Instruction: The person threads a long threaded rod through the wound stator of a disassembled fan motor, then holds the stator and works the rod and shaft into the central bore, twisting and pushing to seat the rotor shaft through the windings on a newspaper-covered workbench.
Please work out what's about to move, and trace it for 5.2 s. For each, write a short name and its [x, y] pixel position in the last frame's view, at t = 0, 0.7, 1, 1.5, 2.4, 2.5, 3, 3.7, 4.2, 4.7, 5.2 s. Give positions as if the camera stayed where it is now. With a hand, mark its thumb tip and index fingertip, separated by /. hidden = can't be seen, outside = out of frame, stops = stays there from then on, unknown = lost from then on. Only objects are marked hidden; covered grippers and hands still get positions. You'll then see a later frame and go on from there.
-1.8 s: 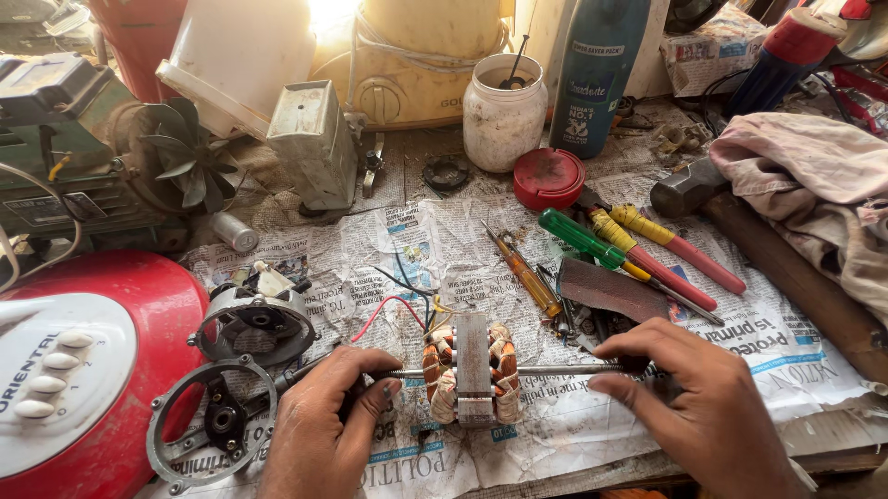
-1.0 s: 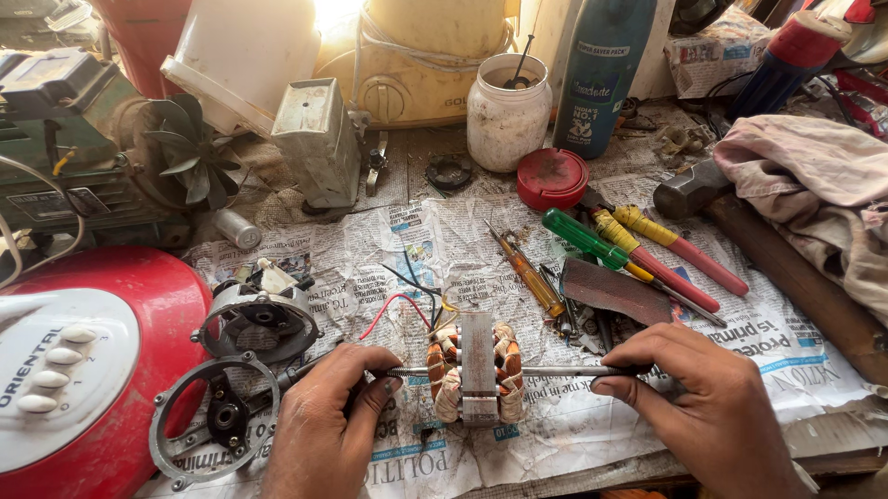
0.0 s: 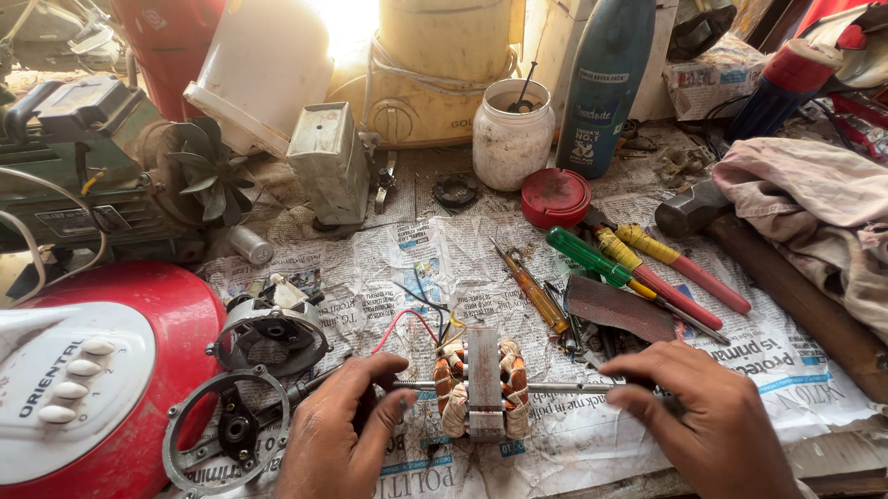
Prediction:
steel rotor shaft: [536, 387] [533, 387] [531, 387] [531, 385] [528, 386] [528, 385] [530, 387] [521, 393] [518, 394] [530, 390] [528, 390]
left hand: [406, 387]/[401, 371] [396, 400]/[395, 375] [401, 388]/[396, 381] [399, 397]/[398, 378] [398, 392]/[394, 385] [400, 396]/[399, 381] [397, 396]/[400, 383] [389, 404]/[389, 388] [380, 407]/[381, 393] [388, 398]/[388, 395] [390, 396]/[390, 392]
right hand: [613, 400]/[619, 378] [608, 404]/[615, 379] [608, 390]/[614, 381] [603, 400]/[613, 377] [610, 395]/[620, 386] [612, 386]/[620, 382] [612, 400]/[614, 380] [599, 409]/[605, 386] [591, 400]/[594, 382] [603, 402]/[609, 384] [595, 399]/[602, 380]

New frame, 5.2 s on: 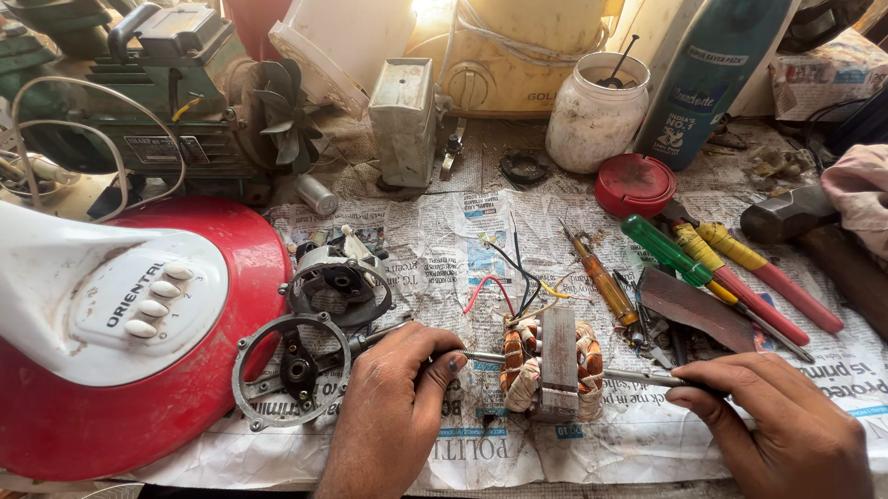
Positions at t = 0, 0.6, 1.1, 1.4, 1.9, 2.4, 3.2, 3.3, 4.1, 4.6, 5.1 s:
left hand: [456, 358]/[454, 354] [450, 359]/[451, 351] [448, 364]/[444, 350] [453, 368]/[451, 353] [460, 360]/[458, 353] [465, 360]/[462, 353] [458, 366]/[461, 349] [457, 364]/[458, 353] [462, 354]/[458, 356] [469, 367]/[469, 354] [478, 360]/[478, 349]
right hand: [678, 396]/[688, 377] [673, 399]/[674, 366] [679, 397]/[668, 360] [691, 391]/[682, 368] [699, 392]/[691, 373] [702, 395]/[690, 369] [697, 388]/[689, 363] [696, 387]/[690, 363] [699, 377]/[702, 366] [688, 392]/[691, 366] [694, 388]/[692, 358]

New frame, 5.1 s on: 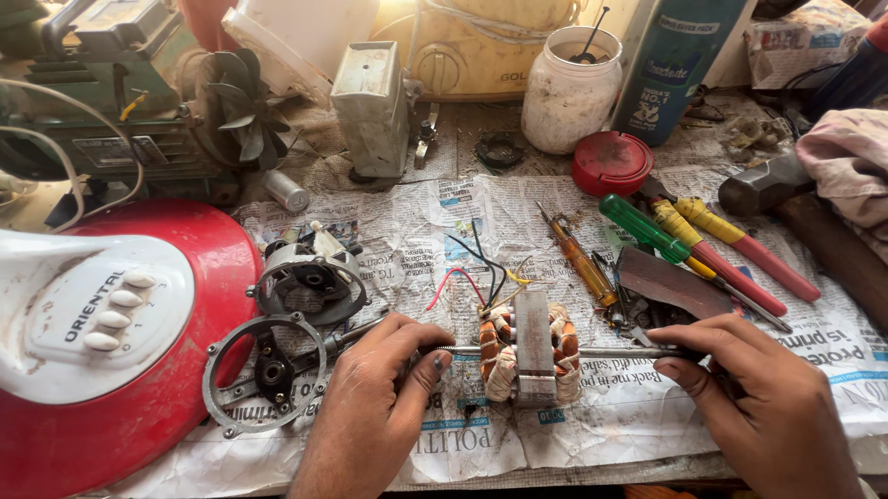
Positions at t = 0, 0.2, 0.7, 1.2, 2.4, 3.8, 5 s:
steel rotor shaft: [584, 353] [587, 352] [600, 346] [602, 348] [578, 343] [588, 347] [588, 348]
left hand: [442, 354]/[443, 342] [447, 352]/[448, 342] [460, 357]/[463, 335] [466, 353]/[468, 330] [493, 370]/[498, 322] [444, 350]/[445, 333] [435, 339]/[431, 346]
right hand: [666, 368]/[664, 337] [666, 364]/[666, 345] [679, 362]/[682, 331] [682, 351]/[686, 339] [594, 383]/[575, 331] [665, 372]/[660, 346] [669, 346]/[671, 360]

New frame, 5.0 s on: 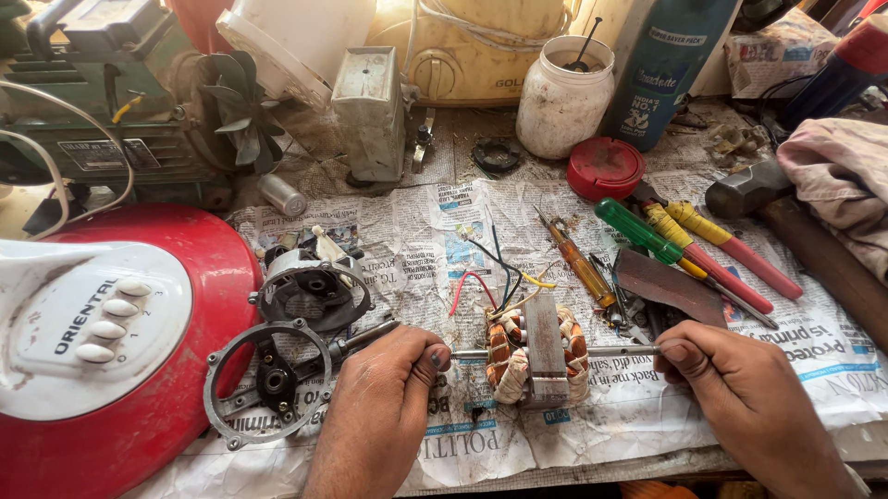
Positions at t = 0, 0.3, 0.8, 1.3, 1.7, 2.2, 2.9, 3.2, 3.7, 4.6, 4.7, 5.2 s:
left hand: [441, 346]/[436, 353] [446, 354]/[443, 350] [446, 367]/[447, 341] [448, 350]/[439, 344] [446, 350]/[440, 351] [448, 357]/[444, 340] [444, 353]/[441, 348] [456, 357]/[438, 327] [445, 342]/[437, 345] [448, 367]/[447, 333] [443, 368]/[445, 336] [451, 353]/[443, 342]
right hand: [668, 347]/[669, 360] [663, 354]/[663, 354] [659, 368]/[653, 352] [664, 352]/[658, 343] [660, 362]/[661, 351] [657, 367]/[653, 350] [660, 365]/[657, 349] [658, 370]/[657, 343] [659, 356]/[660, 341] [658, 361]/[662, 344] [650, 374]/[659, 346] [658, 355]/[655, 342]

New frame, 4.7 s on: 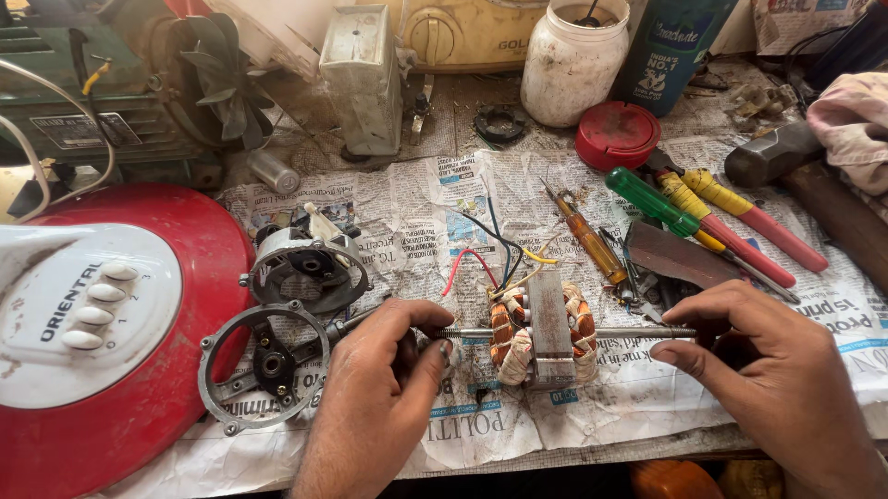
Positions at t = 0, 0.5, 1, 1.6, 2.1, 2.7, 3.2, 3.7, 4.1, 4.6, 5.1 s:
left hand: [443, 350]/[445, 316] [451, 335]/[442, 323] [443, 334]/[434, 336] [445, 329]/[437, 331] [443, 336]/[438, 332] [448, 345]/[445, 329] [449, 349]/[447, 319] [448, 336]/[446, 334] [447, 343]/[447, 330] [448, 347]/[443, 317] [445, 333]/[438, 331]
right hand: [664, 353]/[673, 324] [672, 333]/[669, 320] [673, 342]/[670, 326] [679, 334]/[676, 328] [677, 338]/[675, 321] [680, 341]/[680, 322] [675, 344]/[675, 321] [680, 336]/[684, 327] [672, 356]/[675, 328] [677, 355]/[675, 320] [686, 328]/[678, 325]

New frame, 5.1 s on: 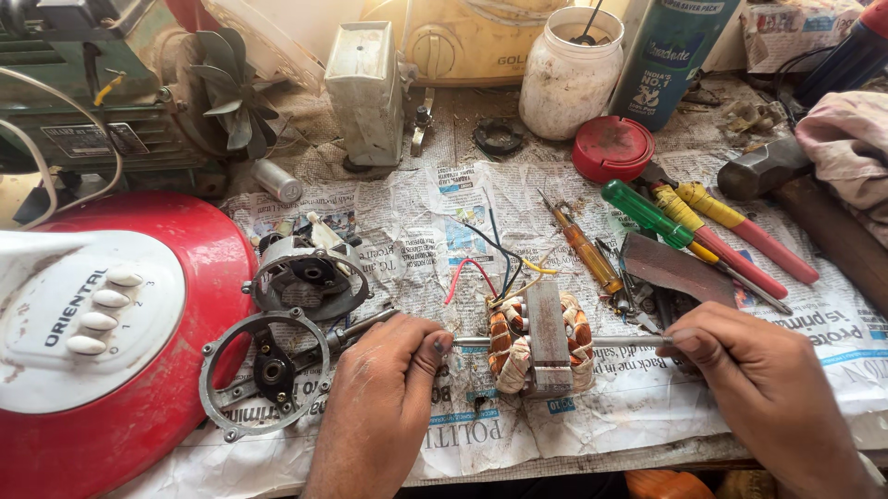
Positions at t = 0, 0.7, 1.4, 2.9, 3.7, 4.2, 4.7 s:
right hand: [680, 337]/[672, 334] [680, 345]/[682, 350] [668, 360]/[666, 343] [684, 351]/[676, 342] [692, 339]/[686, 355] [682, 354]/[677, 349] [682, 359]/[674, 350]

